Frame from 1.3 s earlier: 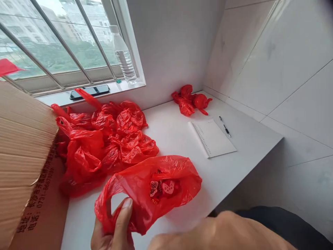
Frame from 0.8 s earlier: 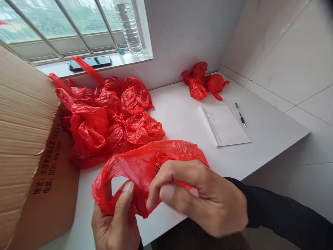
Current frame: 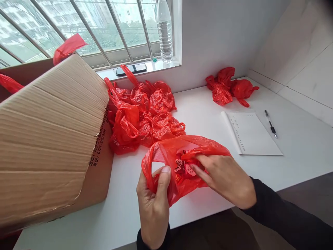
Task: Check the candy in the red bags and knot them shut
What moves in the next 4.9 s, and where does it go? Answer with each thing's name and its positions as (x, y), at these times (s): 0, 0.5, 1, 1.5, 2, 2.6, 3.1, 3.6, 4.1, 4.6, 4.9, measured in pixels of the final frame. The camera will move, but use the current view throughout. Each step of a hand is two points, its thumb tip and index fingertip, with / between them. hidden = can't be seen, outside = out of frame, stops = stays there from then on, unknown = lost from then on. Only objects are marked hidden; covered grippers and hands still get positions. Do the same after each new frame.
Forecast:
red plastic candy bag: (181, 167) (192, 155) (200, 165) (192, 185) (217, 187) (196, 192) (200, 180) (197, 177) (188, 176) stops
left hand: (168, 166)/(167, 162) (151, 154)/(154, 160) (191, 154)/(188, 165) (165, 158)/(179, 182) (230, 176)/(220, 203) (182, 147)/(192, 150) (191, 177)/(200, 170) (179, 168)/(190, 144) (163, 181)/(161, 162) (171, 176)/(171, 159) (162, 172)/(164, 156)
right hand: (194, 164)/(196, 165) (250, 140)/(257, 138) (198, 165)/(193, 150) (212, 162)/(214, 161) (205, 191)/(206, 190) (213, 168)/(205, 165) (200, 142)/(184, 143) (192, 150)/(191, 155) (203, 153)/(200, 149) (195, 165)/(186, 161) (206, 163)/(192, 162)

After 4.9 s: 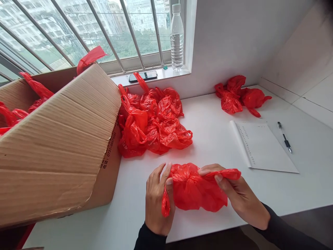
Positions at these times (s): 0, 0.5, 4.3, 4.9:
red plastic candy bag: (197, 187) (191, 190) (131, 126) (131, 126)
red plastic candy bag: (231, 102) (231, 102) (212, 109) (208, 159)
left hand: (169, 180)/(171, 163) (157, 181)/(162, 168) unknown
right hand: (215, 176)/(200, 174) (214, 182)/(202, 173) (219, 113)/(217, 110) (213, 181)/(202, 164)

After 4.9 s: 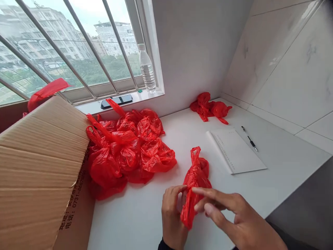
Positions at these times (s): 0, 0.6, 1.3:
red plastic candy bag: (196, 182) (190, 201) (196, 204)
left hand: (190, 202)/(188, 190) (164, 199)/(165, 196) (178, 205)/(177, 193)
right hand: (205, 209)/(191, 191) (215, 189)/(206, 182) (213, 189)/(207, 183)

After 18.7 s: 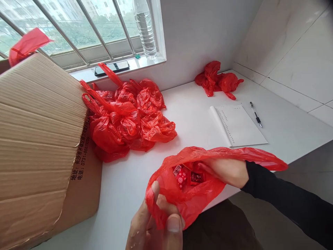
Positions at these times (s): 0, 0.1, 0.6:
right hand: (199, 160)/(197, 168) (206, 168)/(201, 171) unknown

